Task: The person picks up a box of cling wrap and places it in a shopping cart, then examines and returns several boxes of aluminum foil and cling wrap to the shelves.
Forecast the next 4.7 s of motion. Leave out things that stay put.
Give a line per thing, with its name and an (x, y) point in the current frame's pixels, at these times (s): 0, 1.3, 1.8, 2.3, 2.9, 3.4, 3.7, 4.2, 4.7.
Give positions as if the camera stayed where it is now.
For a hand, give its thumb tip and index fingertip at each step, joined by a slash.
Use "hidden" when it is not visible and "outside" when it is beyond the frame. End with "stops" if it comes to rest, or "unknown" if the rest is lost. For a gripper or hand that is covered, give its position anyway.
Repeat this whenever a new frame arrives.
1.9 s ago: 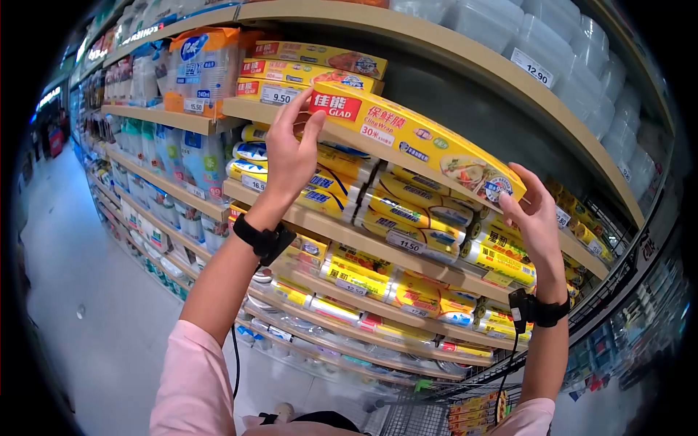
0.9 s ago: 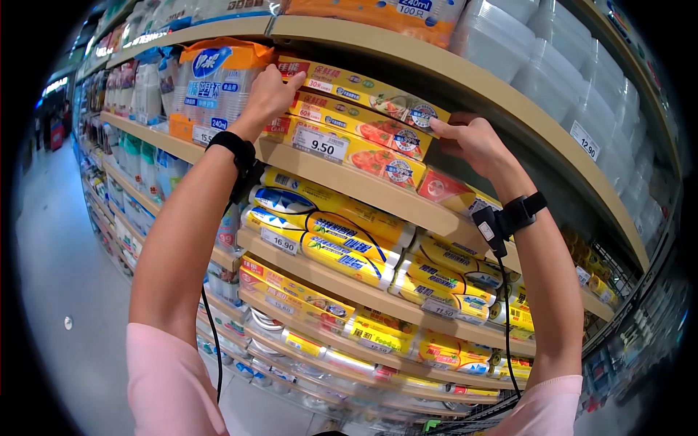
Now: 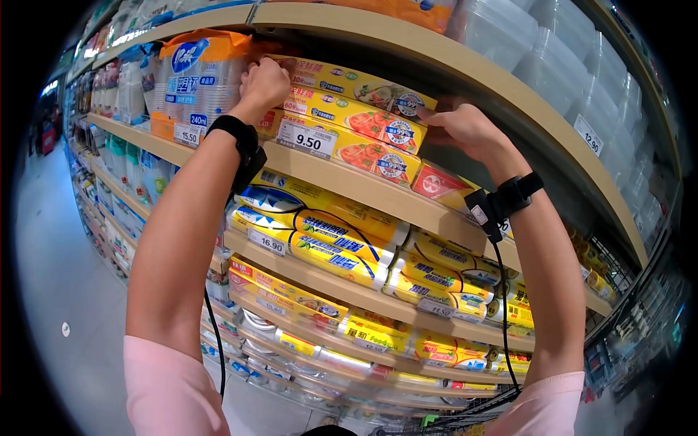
shopping cart with green corners: (474, 423) (474, 423) outside outside outside outside outside outside outside
left hand: (289, 65)/(265, 64) (348, 195)/(350, 168) (364, 215)/(360, 185) outside outside outside outside outside outside
right hand: (416, 110)/(424, 109) (442, 327)/(442, 321) outside outside outside outside outside outside outside

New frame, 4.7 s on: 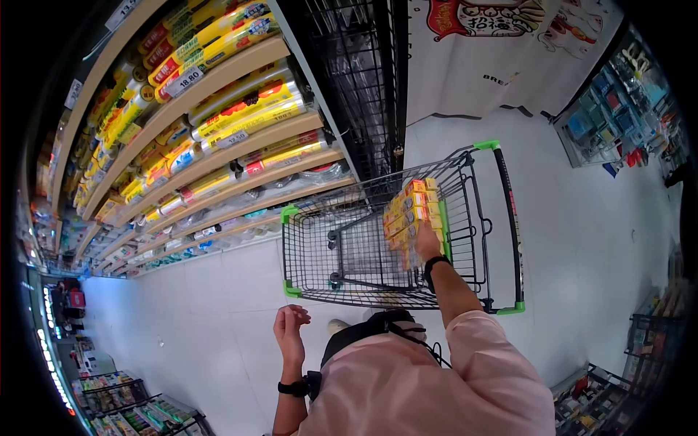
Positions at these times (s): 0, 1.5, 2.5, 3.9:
yellow Glad cling wrap box: (417, 218) (372, 274) (317, 248) (235, 279)
left hand: (287, 308)/(299, 311) (328, 323)/(310, 301) (230, 284)/(221, 258) (185, 309)/(185, 292)
right hand: (420, 240)/(421, 222) (442, 231)/(430, 212) (416, 210)/(400, 201) (308, 262)/(303, 224)

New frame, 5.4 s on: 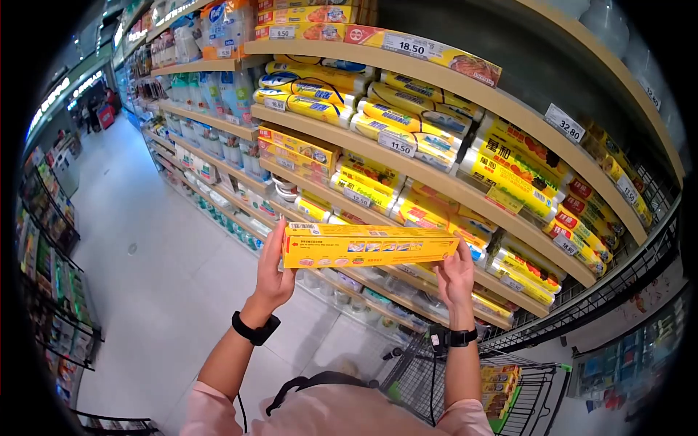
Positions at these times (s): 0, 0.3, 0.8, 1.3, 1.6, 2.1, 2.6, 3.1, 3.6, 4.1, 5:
yellow Glad cling wrap box: (371, 246) (368, 218) (347, 186) (349, 166) (353, 153) (357, 134) (361, 126) (381, 53) (430, 22) (423, 27) (436, 34)
left hand: (297, 259)/(282, 223) (311, 235)/(289, 194) (292, 181)/(284, 161) (299, 164)/(292, 141) (299, 146)/(298, 124) (288, 112)/(300, 125) (293, 101)/(299, 124) (302, 42)/(317, 39) (362, 13)/(361, 0) (358, 13)/(353, 3) (277, 18)/(275, 26)
right hand: (449, 255)/(454, 232) (438, 244)/(456, 217) (412, 221)/(432, 200) (413, 199)/(430, 172) (420, 195)/(447, 168) (444, 161)/(445, 159) (466, 148)/(455, 156) (476, 98)/(499, 77) (497, 50)/(510, 38) (489, 46)/(498, 43) (488, 46)/(502, 45)

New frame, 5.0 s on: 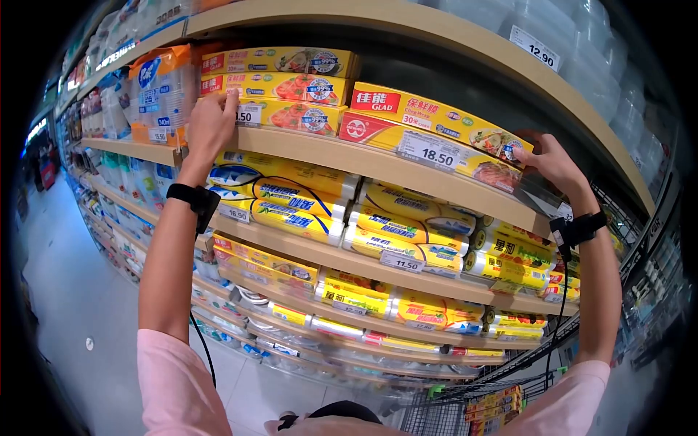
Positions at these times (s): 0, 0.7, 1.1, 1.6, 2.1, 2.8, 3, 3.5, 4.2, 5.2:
yellow Glad cling wrap box: (445, 121) (458, 114) (473, 109) (482, 132) (470, 130) (460, 108) (410, 88) (358, 84) (393, 77) (427, 72)
red and yellow aluminum foil box: (433, 152) (433, 152) (439, 151) (453, 155) stops
left hand: (235, 91)/(229, 102) (371, 106)/(367, 88) (401, 127)/(396, 114) (389, 101)/(381, 71) (388, 110)/(381, 77) (218, 91)/(216, 91) (213, 88)/(217, 88) (207, 98)/(216, 94) (203, 103)/(217, 96) (199, 111)/(206, 95)
right hand: (513, 149)/(516, 137) (523, 141)/(522, 130) (535, 142)/(535, 133) (540, 153)/(538, 140) (529, 157)/(529, 147) (530, 146)/(529, 136) (492, 120)/(490, 111) (446, 97)/(451, 90) (473, 105)/(476, 102) (506, 110)/(507, 106)

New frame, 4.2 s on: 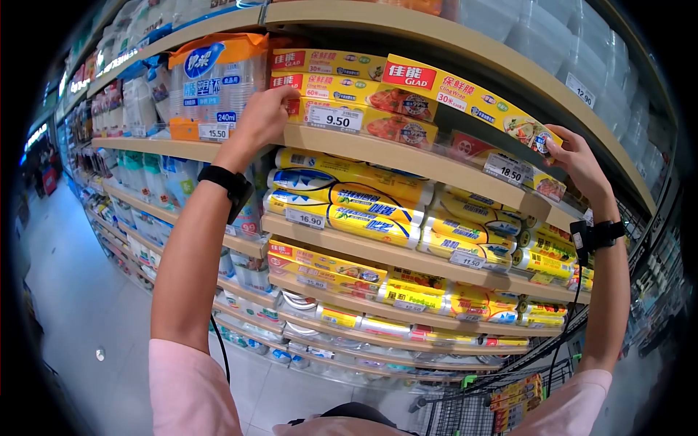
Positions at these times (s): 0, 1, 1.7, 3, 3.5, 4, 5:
yellow Glad cling wrap box: (478, 101) (502, 100) (603, 181) (618, 224) (619, 223) (617, 223) (586, 262)
left hand: (282, 100)/(295, 95) (287, 109)/(293, 92) (328, 128)/(319, 103) (526, 199)/(528, 170) (527, 199)/(531, 170) (513, 207)/(518, 187) (523, 214)/(522, 192)
right hand: (546, 138)/(540, 131) (566, 143)/(560, 135) (631, 230)/(628, 220) (637, 264)/(633, 258) (640, 263)/(635, 259) (637, 263)/(633, 258) (606, 304)/(603, 293)

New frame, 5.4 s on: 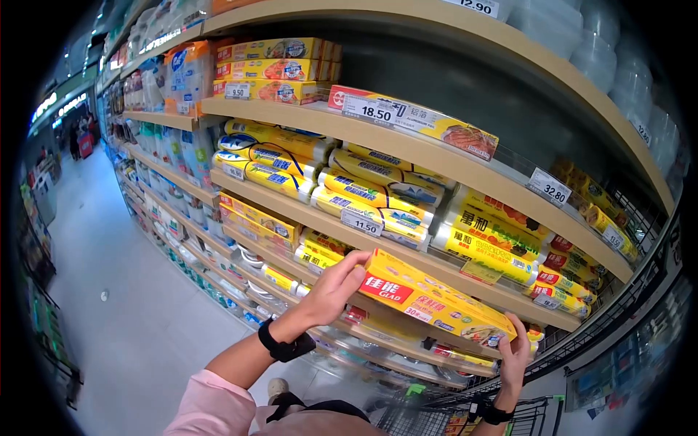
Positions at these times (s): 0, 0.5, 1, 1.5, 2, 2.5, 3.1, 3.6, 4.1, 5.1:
yellow Glad cling wrap box: (438, 304) (311, 356) (322, 375) (373, 425) (372, 423) (362, 415) (296, 355) (250, 304) (228, 279) (226, 282)
shopping cart with green corners: (464, 420) (464, 420) (470, 435) outside outside (469, 435) (453, 422) stops
left hand: (365, 272)/(374, 257) (269, 322)/(272, 324) (286, 341)/(288, 340) (336, 401)/(334, 403) (322, 408)/(321, 408) (311, 402)/(308, 402) (254, 329)/(255, 330) (213, 283)/(222, 281) (204, 269)/(206, 262) (200, 273)/(202, 265)
right hand: (502, 335)/(508, 315) (353, 387)/(365, 373) outside/(380, 435) outside outside outside (365, 403)/(364, 399) (291, 324)/(299, 320) (290, 255)/(300, 255) (294, 62)/(317, 37)

